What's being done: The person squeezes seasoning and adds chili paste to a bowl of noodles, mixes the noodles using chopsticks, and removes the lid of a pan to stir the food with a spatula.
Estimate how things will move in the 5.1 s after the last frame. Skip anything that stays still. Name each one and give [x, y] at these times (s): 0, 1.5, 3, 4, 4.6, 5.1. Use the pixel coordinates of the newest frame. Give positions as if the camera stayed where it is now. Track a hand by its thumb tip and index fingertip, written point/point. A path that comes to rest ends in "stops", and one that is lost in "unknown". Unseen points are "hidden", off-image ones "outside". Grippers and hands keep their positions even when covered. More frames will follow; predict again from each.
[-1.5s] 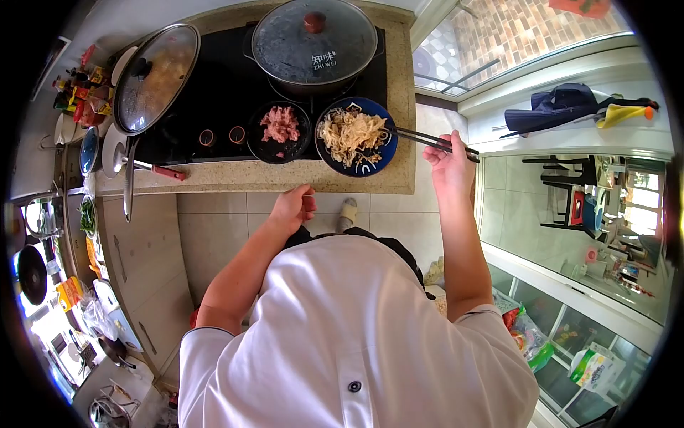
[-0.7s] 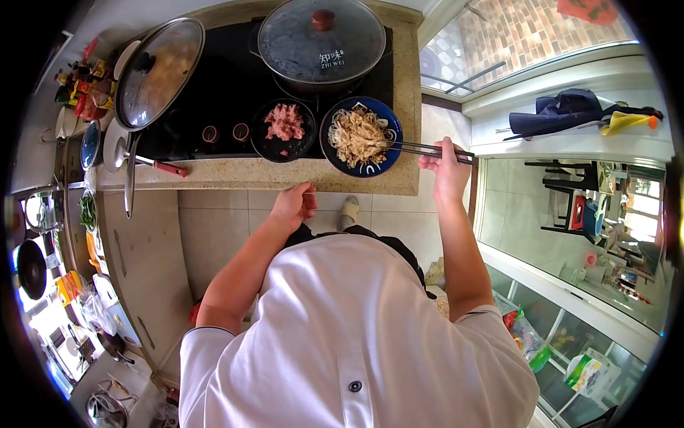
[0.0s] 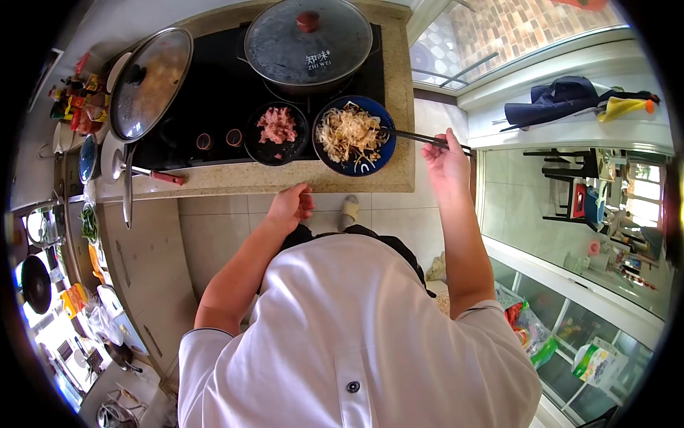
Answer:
pair of black chopsticks: [427, 139] [410, 145] [427, 136] [409, 145] [394, 146] [388, 137]
left hand: [305, 185]/[309, 192] [315, 179]/[318, 187] [314, 191]/[319, 197] [280, 227]/[286, 231] [238, 217]/[243, 222] [221, 223]/[227, 227]
right hand: [451, 131]/[440, 139] [428, 131]/[419, 140] [445, 123]/[435, 129] [421, 130]/[412, 136] [418, 132]/[408, 139] [386, 121]/[386, 124]

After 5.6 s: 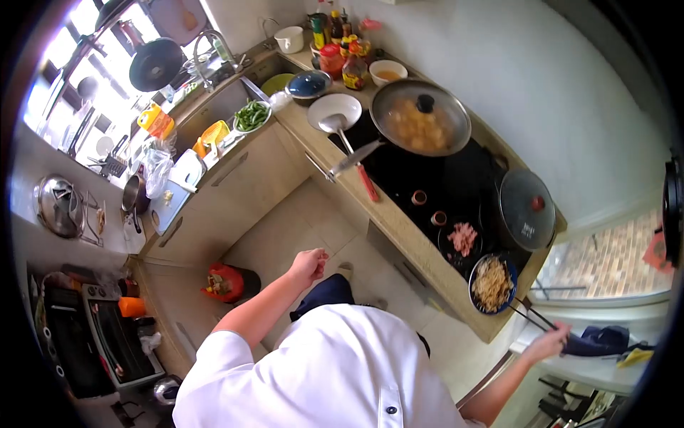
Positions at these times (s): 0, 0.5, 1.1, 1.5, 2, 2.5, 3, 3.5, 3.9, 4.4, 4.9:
pair of black chopsticks: [537, 319] [311, 121] [338, 78] [357, 92] [349, 75] [327, 40] [334, 72] [464, 206] [507, 270] [534, 322] [556, 334]
glass jar of chili paste: [332, 63] [332, 63] [331, 63] [336, 65] [334, 55] [320, 45] [333, 71] [411, 255] [433, 294] [464, 297] [477, 299]
red jar lid: [330, 51] [330, 51] [331, 51] [336, 56] [326, 40] [304, 22] [339, 33] [456, 243] [478, 319] [522, 333] [545, 331]
left hand: [323, 250]/[326, 258] [324, 110]/[334, 122] [327, 60]/[309, 49] [334, 60]/[326, 48] [329, 43]/[323, 37] [301, 23]/[309, 23] [299, 64]/[319, 32] [378, 270]/[434, 228] [436, 291]/[456, 285] [487, 289]/[494, 304] [515, 312]/[519, 307]
right hand: [567, 325]/[555, 325] [298, 136]/[298, 116] [332, 84]/[335, 85] [347, 99]/[349, 97] [338, 82]/[341, 81] [321, 33]/[320, 44] [329, 69]/[313, 73] [429, 247]/[482, 240] [469, 323]/[504, 322] [516, 336]/[537, 343] [548, 341]/[556, 340]

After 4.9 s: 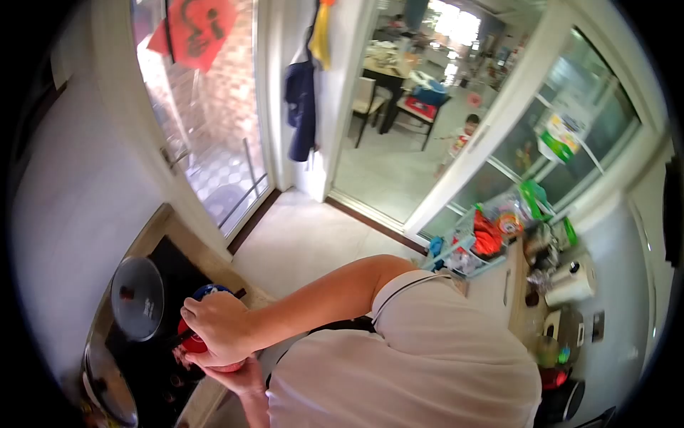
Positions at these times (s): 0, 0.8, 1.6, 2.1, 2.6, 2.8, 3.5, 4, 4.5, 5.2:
pair of black chopsticks: [188, 333] [184, 262] [184, 243] [180, 262] [185, 287] [188, 291] [190, 300] [181, 286] [194, 286] [199, 314]
glass jar of chili paste: [219, 358] [221, 413] [251, 382] [237, 357] [232, 339] [232, 336] [232, 333] [231, 338] [239, 345] [235, 342]
red jar lid: [197, 336] [189, 270] stops
left hand: [197, 361]/[202, 335] [215, 427]/[203, 398] [257, 395]/[235, 374] [240, 390]/[225, 363] [237, 369]/[219, 351] [236, 363]/[218, 349] [235, 360]/[218, 347] [235, 366]/[218, 348] [246, 376]/[227, 355] [237, 368]/[219, 353]
right hand: [195, 348]/[202, 315] [185, 278]/[189, 257] [190, 258]/[201, 254] [176, 269]/[183, 277] [193, 302]/[189, 307] [193, 307]/[191, 309] [197, 316]/[203, 316] [171, 290]/[179, 293] [193, 298]/[192, 298] [204, 328]/[207, 326]

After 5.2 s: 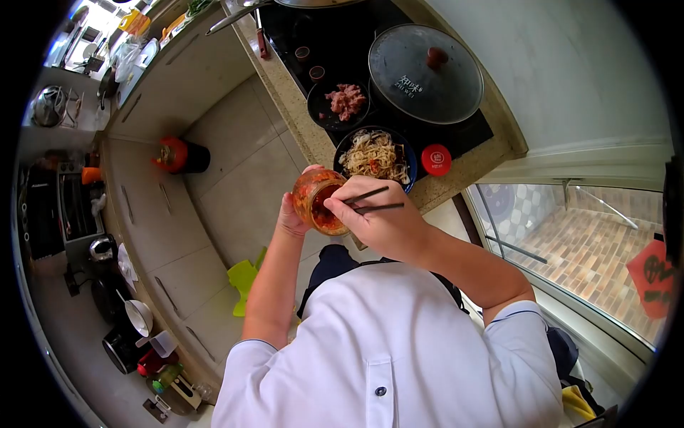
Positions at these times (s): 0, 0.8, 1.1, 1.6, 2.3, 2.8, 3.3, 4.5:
pair of black chopsticks: [361, 203] [423, 168] [411, 181] [453, 173] [469, 175] [445, 165] [286, 179] outside
glass jar of chili paste: [322, 201] [324, 191] [317, 193] [309, 200] [301, 202] [297, 199] [297, 182] [150, 22]
red jar lid: [436, 159] [436, 159] [436, 159] [436, 159] [436, 159] [439, 165] [282, 180] [139, 1]
left hand: [284, 195]/[320, 166] [281, 184]/[324, 162] [275, 190]/[316, 168] [269, 198]/[308, 174] [267, 202]/[301, 179] [258, 198]/[298, 177] [261, 166]/[302, 161] [132, 29]/[160, 11]
right hand: [336, 206]/[339, 208] [429, 145]/[417, 156] [399, 174]/[400, 171] [447, 159]/[440, 162] [469, 163]/[470, 167] [431, 176]/[448, 150] [286, 212]/[280, 152] [129, 18]/outside

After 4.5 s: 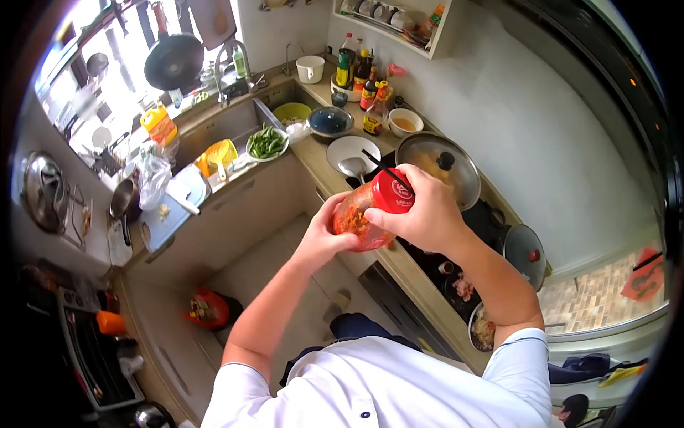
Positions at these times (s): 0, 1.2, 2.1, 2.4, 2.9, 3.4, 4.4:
pair of black chopsticks: [390, 174] [412, 127] [455, 168] [447, 187] [497, 303] [510, 357] [516, 346]
glass jar of chili paste: [361, 217] [361, 92] [359, 104] stops
red jar lid: [394, 192] [366, 85] [363, 93] stops
left hand: [347, 224]/[349, 193] [363, 99]/[365, 84] [351, 92]/[350, 79] [414, 139]/[417, 153] [500, 294]/[492, 306] [500, 316]/[490, 330] unknown
right hand: [374, 215]/[396, 180] [396, 120]/[419, 132] [467, 155]/[449, 161] [484, 174]/[468, 170] [502, 306]/[517, 301] [512, 352]/[514, 351] [520, 338]/[514, 339]

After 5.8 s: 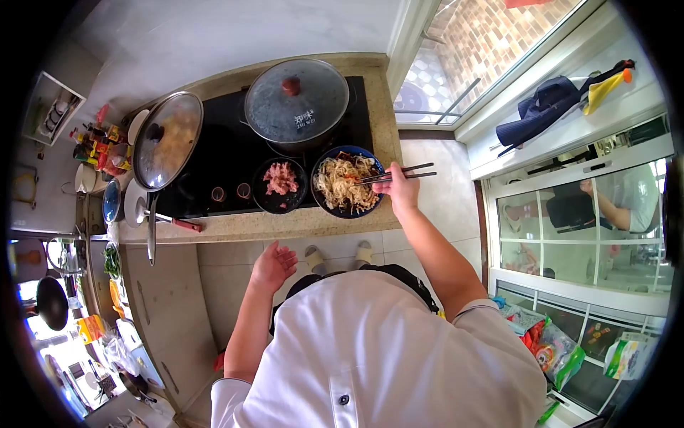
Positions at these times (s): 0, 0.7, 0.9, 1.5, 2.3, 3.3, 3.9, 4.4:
pair of black chopsticks: [395, 175] [393, 177] [397, 169] [407, 162] [407, 167] [405, 169] [387, 173] [400, 161]
right hand: [392, 163]/[387, 171] [390, 164]/[387, 172] [395, 155]/[390, 166] [410, 145]/[403, 158] [405, 155]/[396, 166] [402, 155]/[396, 164] [385, 159]/[377, 171] [399, 145]/[392, 157]

